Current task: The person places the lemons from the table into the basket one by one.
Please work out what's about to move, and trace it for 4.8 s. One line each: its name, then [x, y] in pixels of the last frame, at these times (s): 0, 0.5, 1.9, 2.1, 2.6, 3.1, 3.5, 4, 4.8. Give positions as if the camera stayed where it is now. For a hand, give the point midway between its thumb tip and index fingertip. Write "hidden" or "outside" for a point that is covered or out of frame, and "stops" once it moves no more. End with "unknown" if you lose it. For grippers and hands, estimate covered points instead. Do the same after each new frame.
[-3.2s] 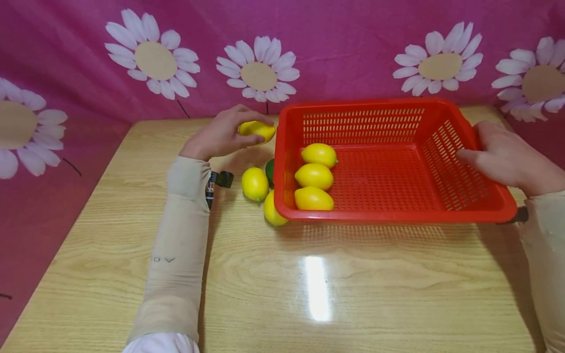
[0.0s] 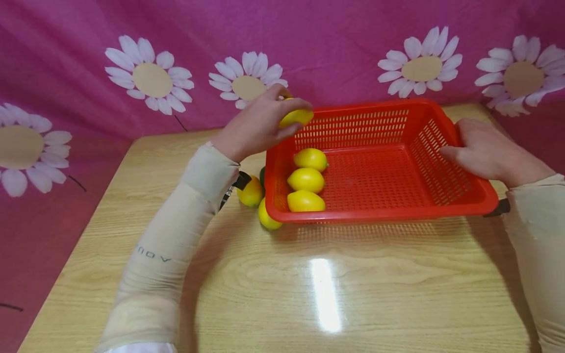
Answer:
yellow lemon: [296, 118] [310, 126] [327, 153] [329, 157] [332, 165] [338, 170] [349, 168] [359, 163] [358, 179]
left hand: [309, 123] [321, 133] [339, 159] [340, 163] [342, 172] [349, 178] [359, 176] [368, 172] [369, 186]

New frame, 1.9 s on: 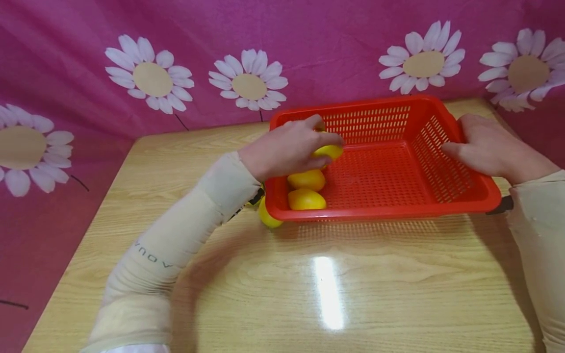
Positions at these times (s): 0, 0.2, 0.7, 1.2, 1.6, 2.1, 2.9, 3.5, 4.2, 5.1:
yellow lemon: [327, 151] [328, 155] [332, 163] [338, 168] [349, 166] [359, 160] [358, 177] [349, 189] [346, 194] [348, 198]
left hand: [339, 157] [340, 161] [342, 170] [349, 176] [359, 174] [369, 170] [370, 183] [363, 194] [360, 201] [361, 204]

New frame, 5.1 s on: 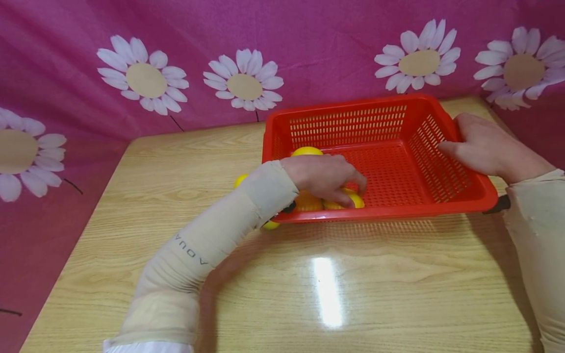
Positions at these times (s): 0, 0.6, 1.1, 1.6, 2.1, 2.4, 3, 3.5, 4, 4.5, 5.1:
left hand: [358, 205] [357, 199] [356, 192] [349, 177] [333, 168] [326, 165] [309, 160] [297, 159] [290, 156] [288, 159] [272, 152]

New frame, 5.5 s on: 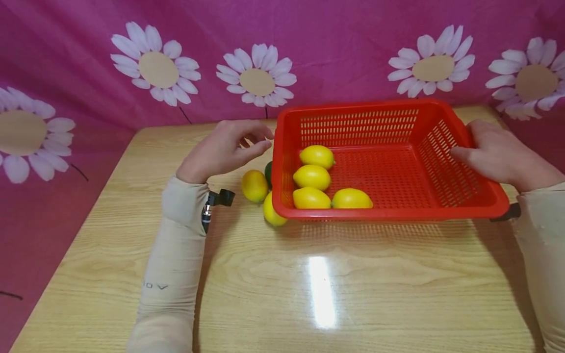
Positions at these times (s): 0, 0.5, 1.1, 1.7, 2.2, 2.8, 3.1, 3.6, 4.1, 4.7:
left hand: [276, 146] [269, 151] [268, 168] [266, 182] [267, 187] [266, 192] [266, 193] [265, 191] [265, 191] [263, 186]

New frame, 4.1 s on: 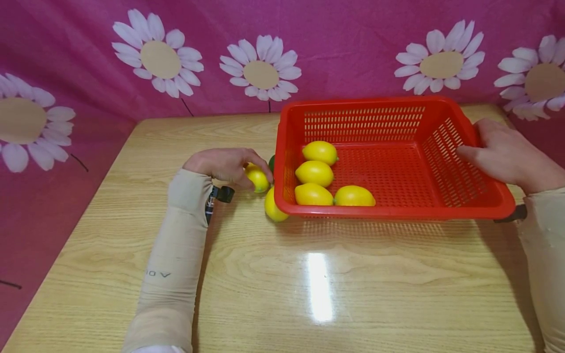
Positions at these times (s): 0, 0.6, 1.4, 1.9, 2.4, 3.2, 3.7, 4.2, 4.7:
yellow lemon: [256, 177] [254, 174] [252, 167] [250, 160] [251, 150] [260, 134] [271, 129] [282, 125] [292, 124]
left hand: [267, 186] [265, 182] [263, 174] [262, 167] [263, 160] [271, 150] [281, 147] [291, 144] [299, 144]

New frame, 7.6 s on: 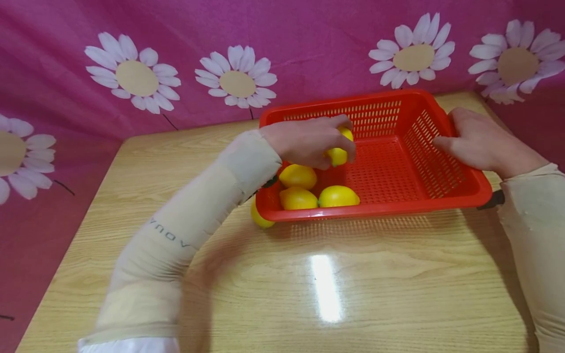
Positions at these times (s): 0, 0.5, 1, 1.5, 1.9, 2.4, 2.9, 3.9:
yellow lemon: [339, 146] [344, 156] [343, 160] [341, 160] [340, 161] [339, 162] [338, 163] [334, 172]
left hand: [342, 167] [346, 174] [346, 179] [345, 179] [345, 178] [343, 179] [343, 180] [337, 190]

